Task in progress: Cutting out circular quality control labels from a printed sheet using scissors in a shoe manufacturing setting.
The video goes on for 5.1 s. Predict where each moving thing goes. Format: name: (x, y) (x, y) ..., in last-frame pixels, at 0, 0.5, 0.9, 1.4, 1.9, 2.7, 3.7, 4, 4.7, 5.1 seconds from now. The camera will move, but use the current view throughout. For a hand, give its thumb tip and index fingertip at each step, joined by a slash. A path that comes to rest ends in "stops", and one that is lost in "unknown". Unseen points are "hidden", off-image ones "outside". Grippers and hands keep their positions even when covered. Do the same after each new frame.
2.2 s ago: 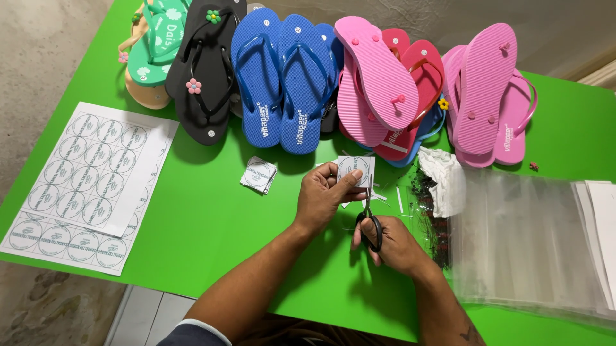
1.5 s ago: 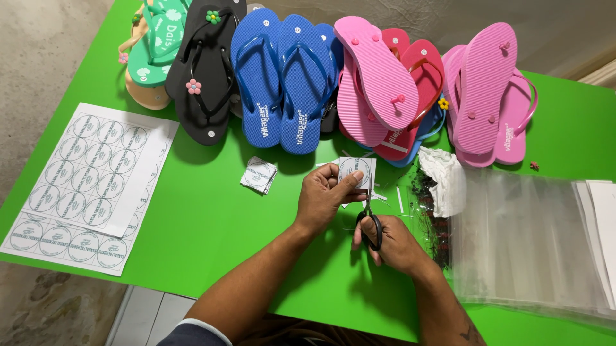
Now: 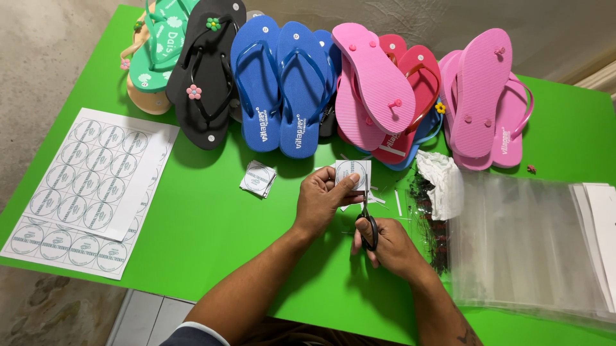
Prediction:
square paper label with circular print: (353, 175) (352, 175) (352, 174) (351, 174) (348, 176) (353, 181) (353, 181) (352, 181) (349, 183) (355, 190)

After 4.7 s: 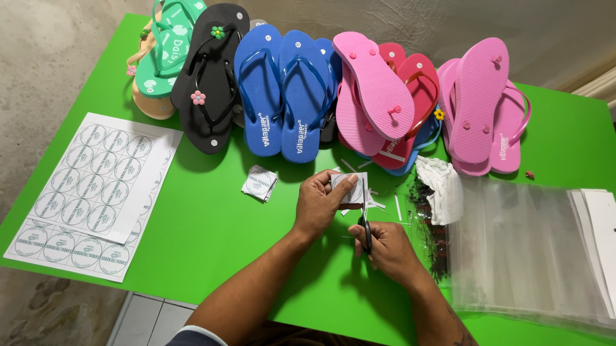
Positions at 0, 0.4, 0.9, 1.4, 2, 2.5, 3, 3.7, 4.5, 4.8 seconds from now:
black-handled scissors: (365, 223) (369, 224) (368, 223) (367, 222) (368, 222) (379, 218) (394, 206) (393, 205) (379, 209) (373, 210)
square paper label with circular print: (349, 187) (355, 194) (354, 194) (354, 193) (353, 193) (350, 190) (336, 178) (260, 188) (259, 179) (251, 170)
left hand: (358, 176)/(354, 181) (362, 184)/(358, 188) (362, 183)/(358, 187) (363, 183)/(359, 187) (363, 182)/(360, 186) (360, 180)/(356, 184) (343, 176)/(340, 176) (245, 197)/(245, 188) (272, 186)/(248, 168) (265, 177)/(238, 159)
right hand: (349, 225)/(357, 253) (355, 222)/(357, 250) (355, 223)/(361, 249) (355, 222)/(359, 249) (354, 220)/(360, 250) (372, 207)/(363, 236) (385, 206)/(370, 224) (385, 210)/(370, 222) (362, 223)/(371, 232) (359, 226)/(372, 223)

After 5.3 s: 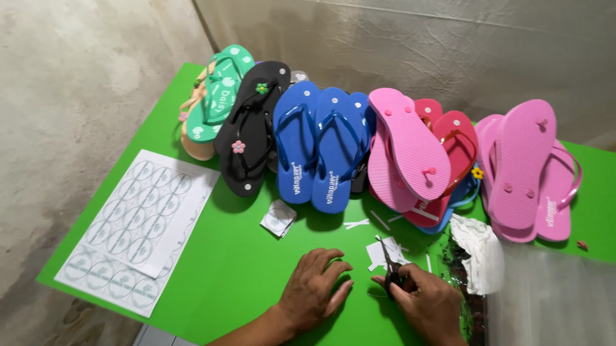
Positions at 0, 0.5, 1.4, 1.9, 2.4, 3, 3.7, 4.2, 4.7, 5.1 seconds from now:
black-handled scissors: (391, 268) (382, 255) (388, 261) (391, 262) (397, 269) stops
pink flip-flop: (523, 164) (523, 164) (523, 164) (523, 164) (523, 164) (522, 159) outside (566, 222) (341, 285) (334, 291)
left hand: (351, 285)/(347, 268) (353, 282)/(348, 270) (359, 291)/(353, 279) (358, 291)/(354, 279) (357, 287)/(352, 276) (355, 282)/(352, 269) (352, 281)/(351, 264) (350, 282)/(351, 264) (301, 254)/(307, 269) (311, 248)/(314, 268)
right hand: (376, 284)/(399, 280) (384, 274)/(396, 267) (387, 281)/(394, 280) (379, 286)/(386, 288) (416, 292)/(417, 290) (479, 197)/(553, 184) (574, 265)/(580, 261) (531, 268)/(529, 254) (375, 328)/(380, 320) (532, 227)/(551, 227)

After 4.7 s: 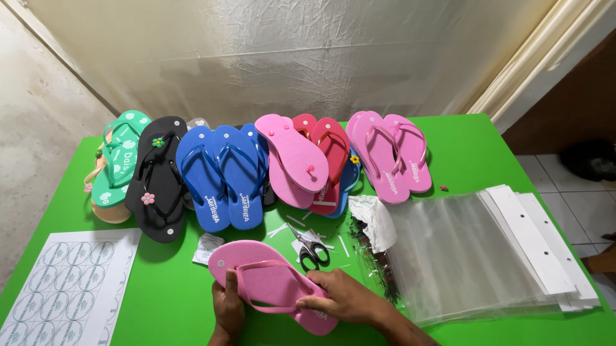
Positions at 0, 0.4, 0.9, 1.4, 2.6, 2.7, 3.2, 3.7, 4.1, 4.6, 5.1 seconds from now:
pink flip-flop: (272, 285) (268, 294) (271, 294) (272, 295) (275, 286) (276, 278) (259, 231) (249, 221) (234, 217) (243, 215) (299, 232)
pink flip-flop: (379, 158) (379, 158) (415, 136) (466, 164) (355, 195) (359, 195) (371, 192) (367, 196) (396, 190) (389, 187) (355, 176)
left hand: (232, 273)/(244, 285) (236, 263)/(245, 280) (242, 264)/(247, 285) (245, 265)/(247, 286) (249, 241)/(256, 243) (249, 230)/(255, 236) (222, 180)/(230, 198) (210, 172)/(216, 191) (202, 172)/(211, 182) (220, 176)/(227, 182) (283, 193)/(287, 194)
right hand: (298, 305)/(304, 298) (385, 184)/(402, 180) (429, 163)/(431, 159) (444, 191)/(467, 177) (354, 238)/(397, 199) (357, 237)/(398, 201) (360, 236)/(402, 205) (358, 240)/(396, 217) (379, 219)/(419, 212) (395, 216)/(403, 209) (337, 189)/(347, 170)

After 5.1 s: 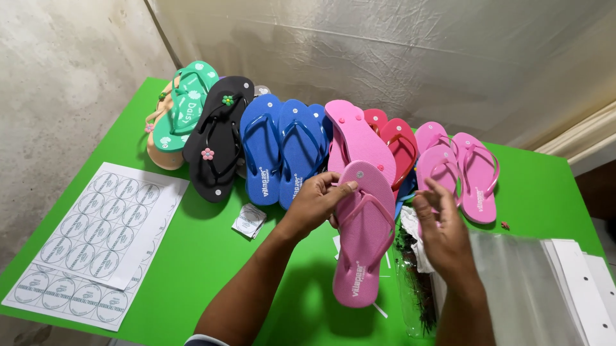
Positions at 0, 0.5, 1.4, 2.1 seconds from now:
pink flip-flop: (365, 232) (372, 218) (365, 206) (369, 212)
left hand: (355, 186)/(355, 188) (342, 173)/(343, 177) (331, 165)/(328, 161) (330, 162)/(332, 152)
right hand: (421, 199)/(426, 180) (400, 207)/(392, 191) (390, 214)/(376, 197) (375, 221)/(354, 219)

